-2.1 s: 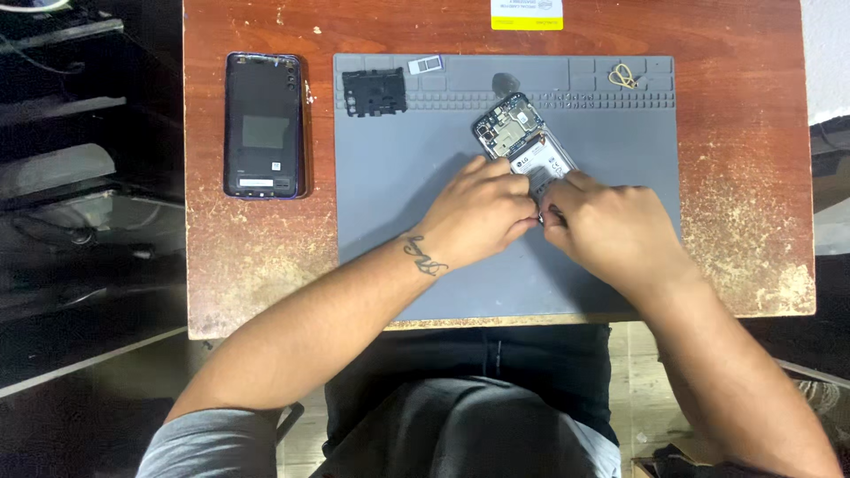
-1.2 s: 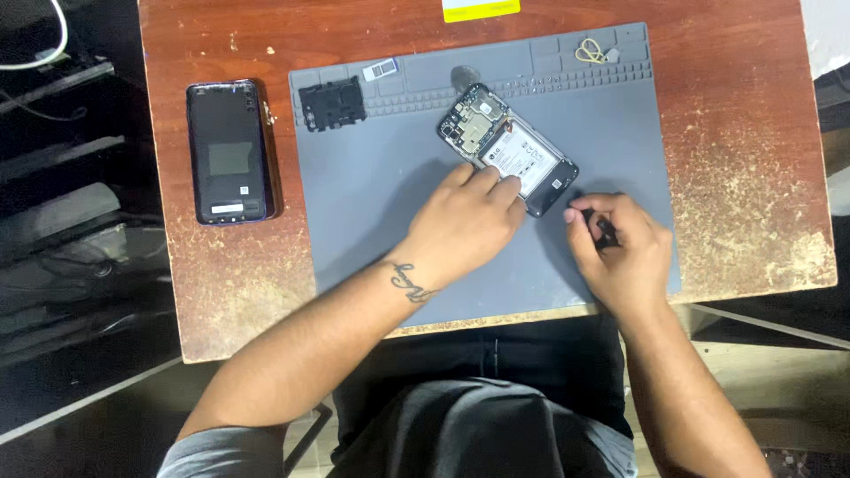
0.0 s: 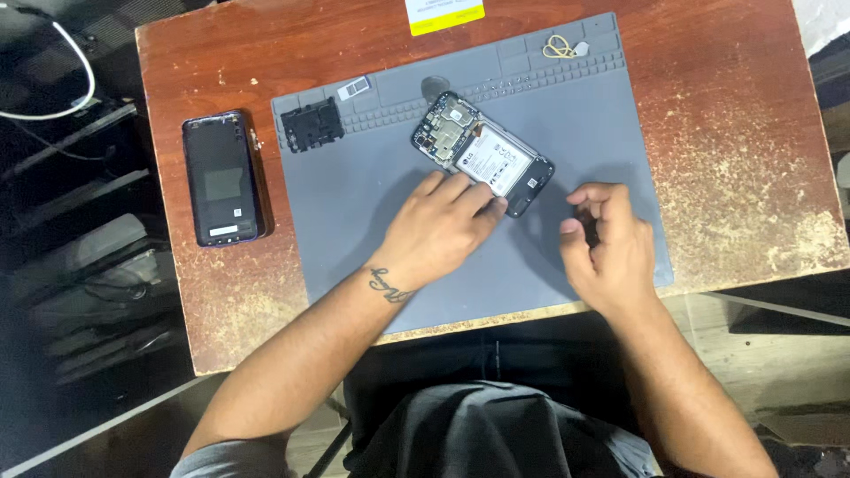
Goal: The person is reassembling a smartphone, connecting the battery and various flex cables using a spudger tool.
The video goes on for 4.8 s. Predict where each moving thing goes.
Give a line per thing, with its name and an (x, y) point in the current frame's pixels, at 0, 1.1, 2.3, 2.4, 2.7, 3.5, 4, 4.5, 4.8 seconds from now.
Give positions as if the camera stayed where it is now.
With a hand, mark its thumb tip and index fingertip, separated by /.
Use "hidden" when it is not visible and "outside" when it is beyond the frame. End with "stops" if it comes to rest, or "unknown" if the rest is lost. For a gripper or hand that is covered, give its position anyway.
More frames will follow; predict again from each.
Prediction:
small black screwdriver: (584, 219) (530, 196) (512, 207) (515, 204) (522, 198) (530, 196) (532, 192) (539, 193) (541, 194)
left hand: (492, 211)/(495, 207) (487, 209)/(486, 203) (486, 208)/(485, 207) (489, 208)/(487, 206) (498, 210)/(496, 207) (504, 207)/(509, 198) stops
right hand: (568, 218)/(572, 200) (516, 196)/(527, 189) (509, 200)/(505, 196) (498, 205)/(502, 200) (488, 203)/(507, 190) (494, 204)/(505, 192) (499, 201)/(508, 189) (501, 202)/(504, 191) (502, 209)/(505, 188)

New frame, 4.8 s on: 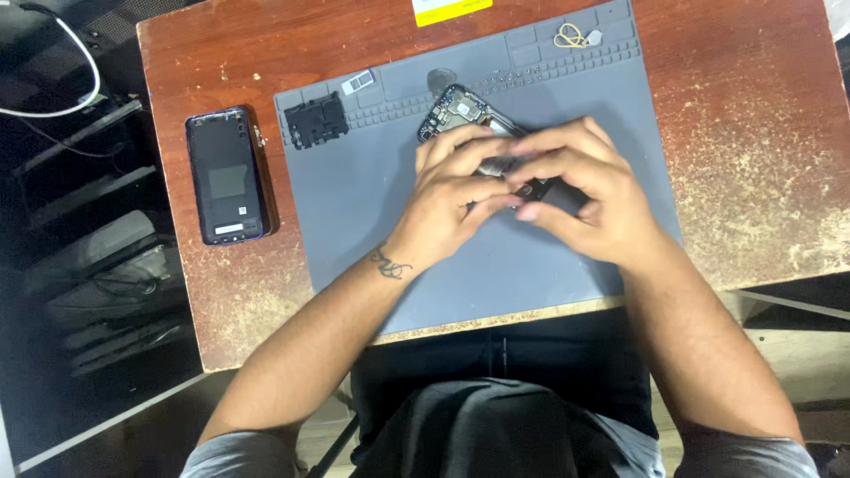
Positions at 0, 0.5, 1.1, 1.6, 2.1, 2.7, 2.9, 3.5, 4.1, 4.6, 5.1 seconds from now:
opened smartphone with exposed battery: (495, 147) (496, 147) (496, 148) (494, 149) (496, 151) (501, 152) (500, 149) (489, 148) (470, 171) (478, 186) (478, 186)
small black screwdriver: (552, 190) (556, 191) (562, 188) hidden hidden hidden hidden hidden (543, 242) (521, 128) (499, 17)
left hand: (520, 202)/(518, 192) (524, 205)/(517, 192) (524, 205)/(521, 186) (521, 209)/(521, 197) (522, 204)/(515, 197) (522, 203)/(509, 199) (524, 208)/(520, 187) (400, 147)/(407, 108) (412, 150)/(419, 109) (403, 141)/(389, 79) (401, 132)/(389, 82)
right hand: (511, 205)/(515, 183) (508, 199)/(522, 188) (509, 198)/(528, 189) (510, 209)/(517, 202) (513, 200)/(510, 193) (508, 200)/(524, 194) (516, 199)/(527, 190) (557, 190)/(557, 157) (532, 230)/(557, 251) (580, 108)/(580, 102) (522, 28)/(520, 18)

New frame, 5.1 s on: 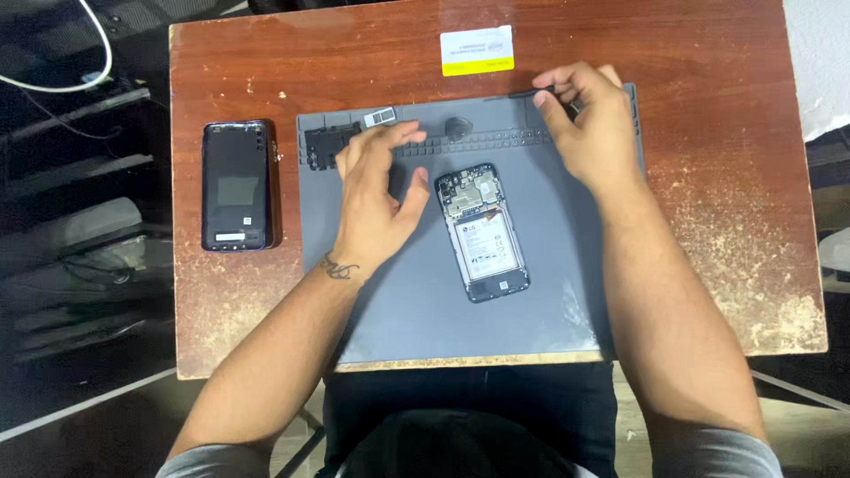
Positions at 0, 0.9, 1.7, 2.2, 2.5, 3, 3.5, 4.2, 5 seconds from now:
small black screwdriver: (526, 93) (497, 113) stops
left hand: (420, 174)/(416, 129) (422, 176)/(425, 141) (465, 212)/(477, 208) (460, 214)/(470, 212) (456, 210)/(467, 207) (465, 222)/(465, 223) (472, 256)/(466, 256) stops
right hand: (540, 96)/(540, 87) (498, 128)/(506, 127) (466, 204)/(470, 202) (456, 213)/(456, 208) (465, 210)/(469, 202) (468, 217)/(471, 216) (515, 269)/(520, 269) (520, 275)/(519, 278) (521, 271)/(521, 283)

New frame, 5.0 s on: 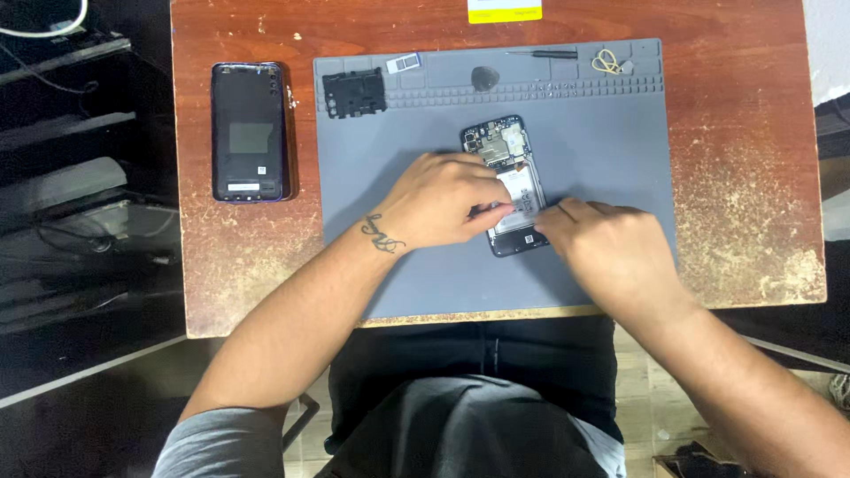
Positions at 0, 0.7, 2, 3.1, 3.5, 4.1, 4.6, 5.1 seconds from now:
small black screwdriver: (545, 53) (545, 53) (592, 191) (604, 208) (608, 220) (604, 215) (603, 190) (591, 216)
left hand: (504, 206)/(498, 208) (504, 196)/(494, 203) (550, 207)/(552, 201) (551, 219)/(541, 214) (555, 220)/(545, 212) (548, 224)/(547, 225) (549, 230)/(544, 230) (554, 234)/(550, 224)
right hand: (553, 219)/(550, 231) (552, 233)/(544, 230) (554, 200)/(561, 190) (555, 212)/(549, 201) (559, 207)/(553, 205) (561, 218)/(549, 205) (555, 230)/(567, 217) (547, 228)/(559, 218)

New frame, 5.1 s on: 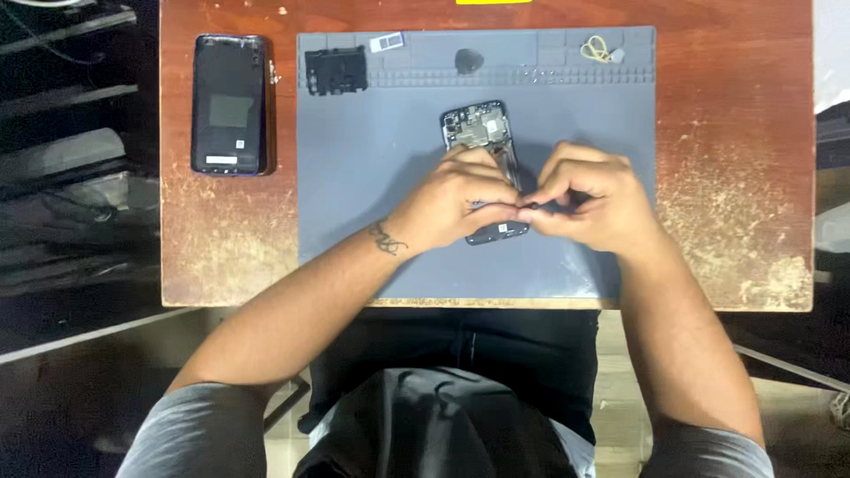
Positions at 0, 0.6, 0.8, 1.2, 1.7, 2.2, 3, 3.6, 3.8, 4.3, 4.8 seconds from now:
small black screwdriver: (552, 204) (557, 199) (553, 195) (552, 201) (558, 202) (548, 206) (552, 201) hidden hidden hidden (398, 66)
left hand: (524, 223)/(521, 213) (525, 213)/(521, 206) (522, 214)/(517, 212) (521, 221)/(517, 215) (527, 219)/(512, 218) (524, 218)/(524, 204) (523, 215)/(516, 213) (525, 214)/(524, 206) (522, 213)/(522, 210) (524, 215)/(524, 204) (398, 79)/(412, 60)
right hand: (515, 216)/(528, 206) (518, 212)/(530, 200) (526, 214)/(524, 201) (509, 218)/(519, 208) (523, 217)/(523, 205) (517, 213)/(536, 206) (518, 212)/(530, 204) (526, 207)/(519, 199) (521, 214)/(524, 203) (519, 215)/(526, 193) (580, 111)/(584, 98)

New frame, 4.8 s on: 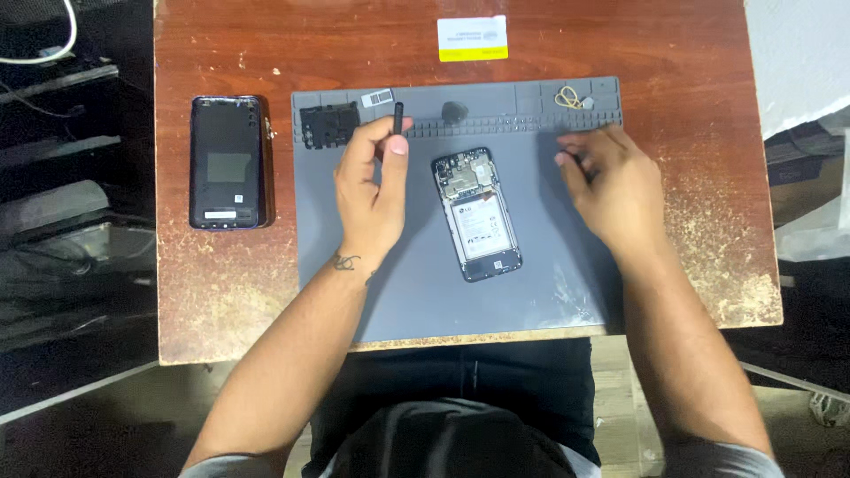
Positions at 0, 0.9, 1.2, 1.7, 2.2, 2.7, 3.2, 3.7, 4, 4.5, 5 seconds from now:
small black screwdriver: (397, 129) (404, 125) (419, 126) (412, 143) (424, 186) (424, 185) (431, 184) (424, 183) (414, 174) (414, 172) (420, 178)
left hand: (398, 141)/(410, 122) (403, 133)/(411, 125) (416, 139)/(424, 133) (416, 152)/(424, 158) (468, 184)/(469, 182) (465, 196)/(463, 184) (463, 204)/(464, 199) (465, 202)/(469, 198) (454, 178)/(456, 171) (445, 172)/(445, 168) (449, 179)/(452, 173)
right hand: (560, 155)/(563, 144) (548, 117)/(547, 122) (548, 116)/(553, 119) (555, 117)/(557, 124) (479, 182)/(477, 180) (470, 184)/(465, 189) (465, 194)/(468, 197) (471, 195)/(477, 198) (502, 248)/(509, 249) (506, 276)/(508, 270) (502, 275)/(510, 273)

